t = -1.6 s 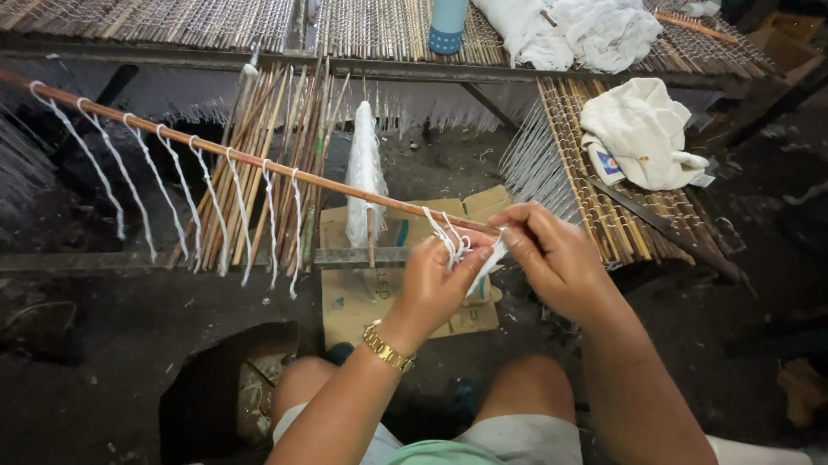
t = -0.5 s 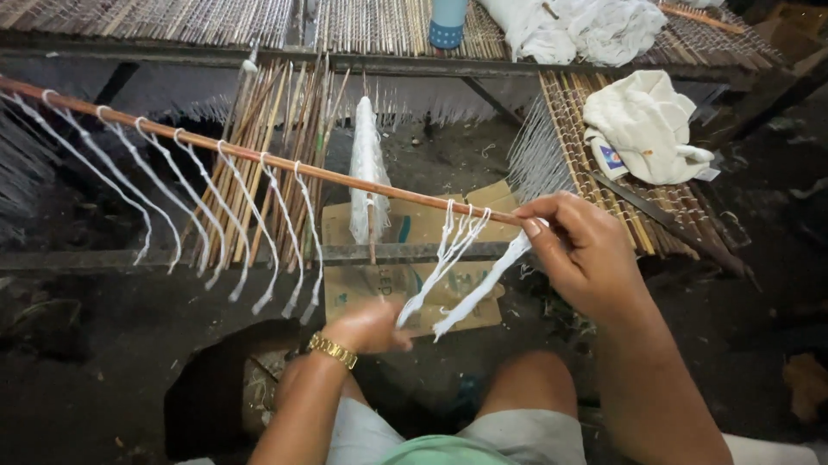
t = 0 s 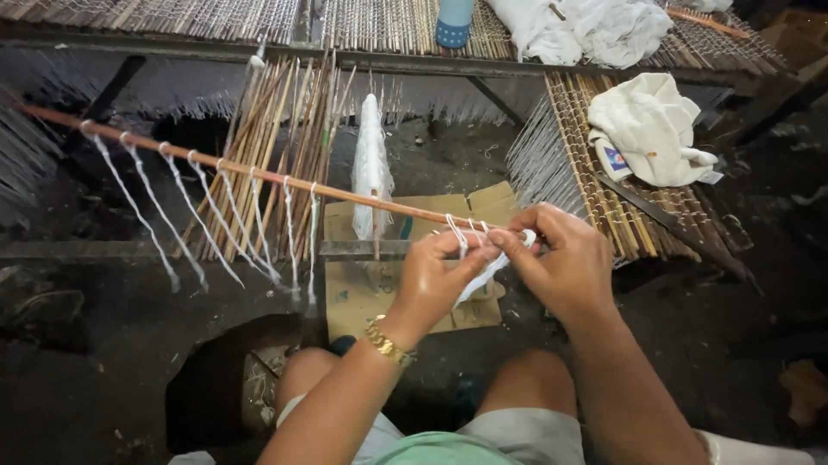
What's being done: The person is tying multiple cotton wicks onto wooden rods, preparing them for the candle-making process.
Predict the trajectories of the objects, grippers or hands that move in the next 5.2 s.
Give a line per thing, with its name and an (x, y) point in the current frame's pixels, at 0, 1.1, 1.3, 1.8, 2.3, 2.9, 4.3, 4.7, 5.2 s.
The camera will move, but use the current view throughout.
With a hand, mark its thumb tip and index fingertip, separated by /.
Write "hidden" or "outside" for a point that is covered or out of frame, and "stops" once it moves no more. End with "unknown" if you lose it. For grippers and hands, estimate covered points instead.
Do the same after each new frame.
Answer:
wooden rod with spaced hanging wicks: (265, 174) (263, 151) (265, 151) (264, 149) (239, 127) (305, 106) (259, 137) (262, 123) (260, 127)
small bunch of white wicks: (492, 269) (497, 267) (496, 269) (498, 265) (478, 267) (521, 252) (486, 252) (508, 235) (482, 259)
left hand: (492, 245)/(489, 238) (422, 211)/(414, 212) (453, 236)/(428, 215) (410, 210)/(405, 205) (371, 198)/(386, 206) (350, 237)/(373, 265) (484, 226)/(480, 220) (493, 237)/(486, 222) (494, 235)/(489, 223)
right hand: (496, 237)/(514, 235) (529, 226)/(529, 225) (529, 228)/(529, 225) (529, 225)/(528, 222) (503, 220)/(508, 220) (559, 177)/(566, 180) (518, 219)/(514, 207) (520, 219)/(513, 208) (510, 211)/(507, 215)

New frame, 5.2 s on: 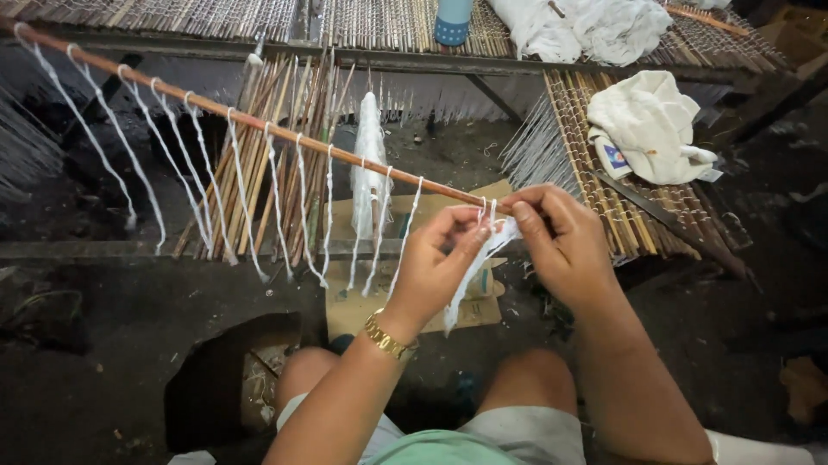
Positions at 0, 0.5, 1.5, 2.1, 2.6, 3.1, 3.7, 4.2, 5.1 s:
wooden rod with spaced hanging wicks: (259, 124) (256, 185) (278, 175) (326, 135) (316, 149) (311, 138) (304, 126) (313, 121) (328, 118)
small bunch of white wicks: (481, 256) (471, 243) (542, 248) stops
left hand: (493, 232)/(489, 219) (413, 214)/(421, 209) (454, 215)/(462, 213) (521, 242)/(512, 232) (514, 229)/(512, 230) (512, 238)/(512, 228) (482, 223)/(481, 244) (492, 216)/(504, 221) (492, 209)/(501, 237)
right hand: (510, 208)/(507, 212) (534, 235)/(526, 229) (530, 195)/(520, 190) (534, 218)/(529, 204) (537, 222)/(533, 206) (547, 212)/(537, 208) (536, 223)/(513, 205) (551, 228)/(531, 208) (568, 228)/(548, 209)

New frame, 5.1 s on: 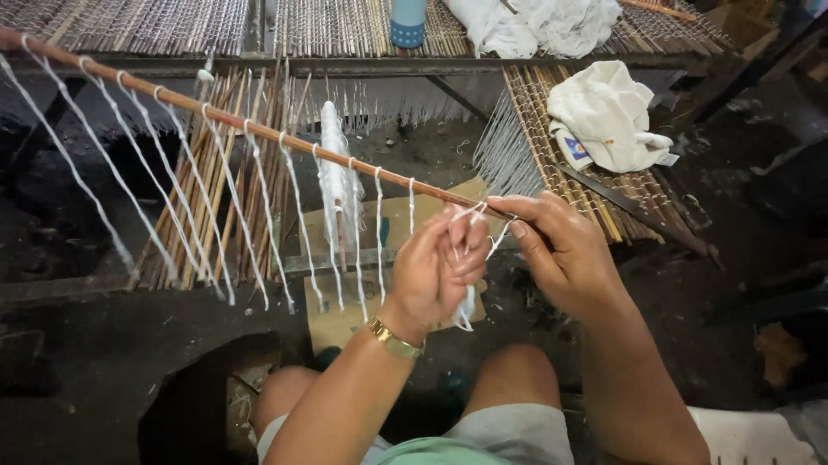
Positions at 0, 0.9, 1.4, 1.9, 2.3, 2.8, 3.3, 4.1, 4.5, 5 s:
wooden rod with spaced hanging wicks: (261, 130) outside (527, 20) (541, 22) (505, 134) (522, 137) (512, 158) stops
small bunch of white wicks: (472, 250) (472, 250) (472, 250) (472, 250) (472, 250) (472, 250) (472, 250) (388, 231) (341, 257) (113, 303)
left hand: (443, 209)/(453, 237) (542, 162)/(544, 140) (594, 118)/(617, 63) (468, 304)/(484, 300) (406, 349)/(420, 345) (406, 344)/(420, 339) (402, 337)/(416, 330) (404, 274)/(403, 242) (352, 262)/(348, 248) (235, 271)/(221, 254)
right hand: (514, 223)/(494, 206) (709, 95)/(727, 83) (684, 122)/(673, 111) (650, 106)/(635, 79) (547, 220)/(542, 203) (550, 232)/(547, 216) (512, 222)/(526, 223) (432, 209)/(446, 235) (398, 239)/(404, 250) (341, 232)/(332, 208)

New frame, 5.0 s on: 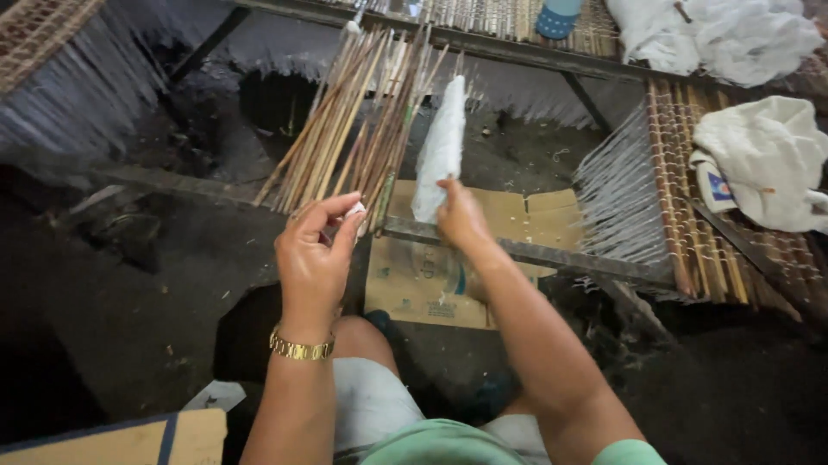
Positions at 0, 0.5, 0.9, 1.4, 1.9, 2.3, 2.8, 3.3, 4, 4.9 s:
small bunch of white wicks: (354, 212) (315, 184) (351, 186) (368, 228) (385, 255) (442, 271) hidden hidden hidden hidden
rod densely packed with white wicks: (444, 142) (588, 138) (520, 336) (540, 316) (555, 342) (530, 317) (542, 316) (542, 324) (565, 106) (457, 152)
thick bundle of white wicks: hidden hidden hidden hidden hidden hidden (420, 267) (387, 244) (153, 345) (194, 298)
left hand: (366, 215)/(359, 196) (319, 183)/(308, 164) (349, 185)/(335, 158) (365, 205)/(343, 172) (385, 235)/(405, 213) (477, 292)/(469, 268) (437, 245)/(449, 226) (387, 223)/(330, 201) (55, 309)/(21, 265) (88, 271)/(85, 242)
right hand: (443, 207)/(440, 182) (702, 281)/(721, 237) (659, 363)/(678, 376) (659, 365)/(677, 384) (680, 382)/(696, 403) (655, 349)/(674, 369) (680, 352)/(698, 376) (670, 358)/(684, 379) (630, 201)/(631, 170) (461, 207)/(466, 178)

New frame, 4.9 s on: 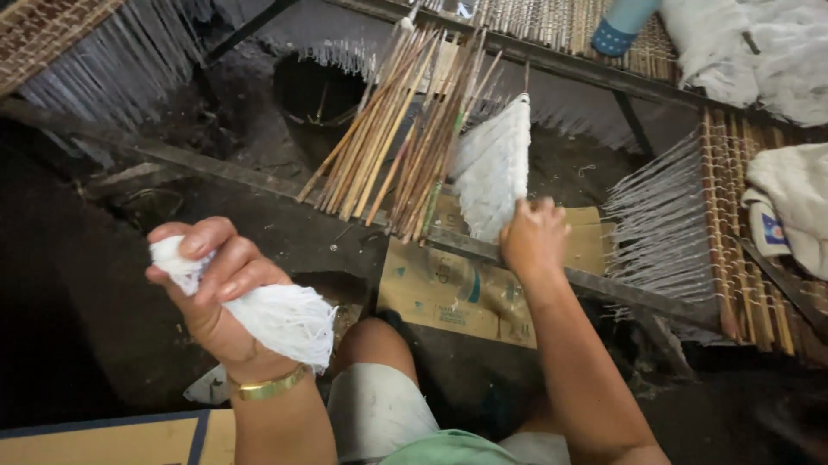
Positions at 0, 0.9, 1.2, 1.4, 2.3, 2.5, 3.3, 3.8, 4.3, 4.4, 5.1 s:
thick bundle of white wicks: (259, 307) (362, 274) (481, 277) (527, 292) (564, 293) (578, 297) (518, 268) (487, 271) (480, 405) (481, 379) (464, 367)
thin brown wooden rod: hidden (468, 93) (683, 283) (683, 401) (666, 419) (692, 414) (653, 287) (472, 214) (491, 313) (495, 333) (485, 331)
long metal knife: (796, 297) (796, 297) (796, 297) (796, 297) (796, 297) (796, 297) (796, 297) (796, 297) (796, 297) (823, 314) (613, 301)
left hand: (159, 272)/(160, 242) (352, 221)/(343, 203) (484, 218)/(482, 212) (520, 224)/(527, 226) (560, 248)/(572, 256) (567, 267)/(569, 265) (463, 199)/(458, 193) (443, 192)/(440, 162) (564, 329)/(573, 310) (547, 301)/(559, 296) (532, 287)/(544, 278)
right hand: (508, 225)/(515, 195) (492, 232)/(497, 193) (641, 293)/(630, 285) (601, 321)/(617, 330) (585, 321)/(605, 335) (608, 326)/(626, 336) (709, 306)/(725, 315) (726, 324)/(726, 321) (710, 278)/(718, 275) (781, 296)/(797, 279) (676, 360)/(656, 328)

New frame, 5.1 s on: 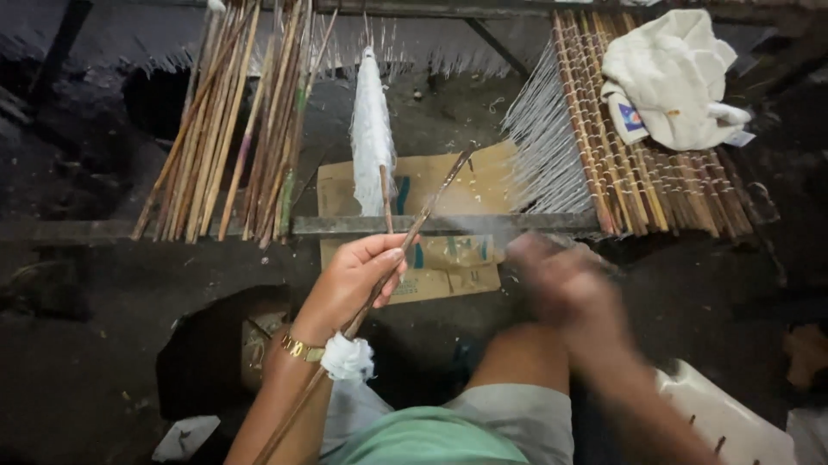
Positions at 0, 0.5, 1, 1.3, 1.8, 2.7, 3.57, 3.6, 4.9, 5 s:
thick bundle of white wicks: (347, 358) (318, 384) (322, 378) (318, 379) (321, 369) (318, 378) (359, 401) (362, 401) (397, 357) (393, 364)
thin brown wooden rod: (362, 314) (338, 333) (342, 324) (337, 328) (343, 319) (342, 320) (402, 362) (402, 360) (404, 272) (399, 274)
long metal knife: (498, 239) (475, 199) (431, 280) (474, 231) (434, 259) (433, 260) (480, 266) (486, 270) (479, 225) (525, 183)
left hand: (397, 255)/(413, 241) (365, 261)/(382, 251) (375, 275)/(382, 266) (378, 280)/(374, 271) (372, 260)/(395, 263) (369, 261)/(387, 264) (450, 327)/(464, 334) (449, 327)/(468, 327) (403, 273)/(424, 254) (396, 279)/(416, 259)
right hand: (559, 281)/(537, 254) (505, 226)/(517, 209) (480, 284)/(477, 267) (510, 268)/(494, 241) (475, 274)/(455, 248) (484, 277)/(469, 258) (493, 285)/(495, 260) (499, 293)/(501, 272) (511, 246)/(509, 214) (543, 193)/(549, 219)

